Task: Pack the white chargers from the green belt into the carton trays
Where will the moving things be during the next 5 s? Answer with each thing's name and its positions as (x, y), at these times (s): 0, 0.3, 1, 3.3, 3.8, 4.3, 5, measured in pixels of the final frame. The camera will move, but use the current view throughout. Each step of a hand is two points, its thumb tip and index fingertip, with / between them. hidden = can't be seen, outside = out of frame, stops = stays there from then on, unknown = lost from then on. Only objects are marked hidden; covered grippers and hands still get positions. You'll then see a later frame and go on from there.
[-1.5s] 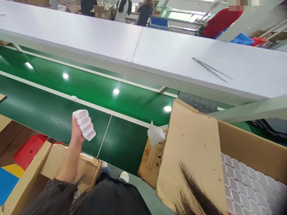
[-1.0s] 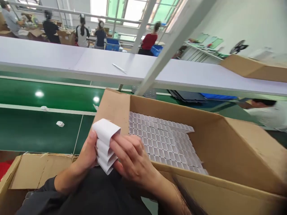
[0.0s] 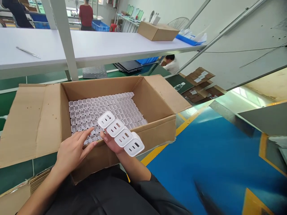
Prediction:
row of four white charger shells: (120, 133) (131, 111) (122, 101) hidden hidden hidden hidden
pair of white charger shells: hidden hidden hidden outside outside outside (121, 102)
left hand: (94, 142)/(93, 129) (94, 142)/(93, 129) (91, 137)/(90, 127) outside outside outside (78, 154)/(74, 140)
right hand: (117, 123)/(109, 132) (128, 110)/(129, 104) (126, 100)/(119, 103) unknown

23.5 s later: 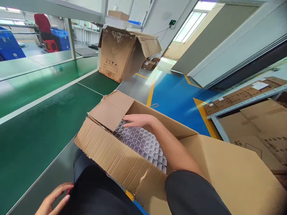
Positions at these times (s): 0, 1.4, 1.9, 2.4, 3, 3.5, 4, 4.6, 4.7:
open cardboard carton of charger shells: (143, 149) (126, 130) hidden hidden hidden hidden hidden hidden hidden
row of four white charger shells: hidden hidden hidden (13, 161) outside outside outside outside outside
right hand: (123, 125)/(120, 124) (104, 141)/(94, 135) unknown

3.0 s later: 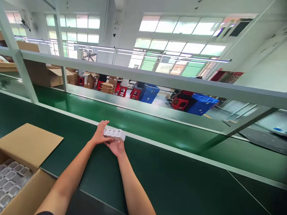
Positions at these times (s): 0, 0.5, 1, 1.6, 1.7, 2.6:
row of four white charger shells: (114, 133) (113, 133) (110, 133) (109, 133) (109, 133) (108, 136)
left hand: (111, 139)/(108, 122) (110, 137)/(110, 128) (108, 135)/(109, 127) (106, 135)/(106, 129) (106, 136)/(106, 130) (107, 138)/(106, 129)
right hand: (119, 136)/(111, 132) (116, 136)/(109, 134) (113, 134)/(110, 131) (114, 132)/(113, 129) (114, 133)/(115, 128) (110, 136)/(112, 129)

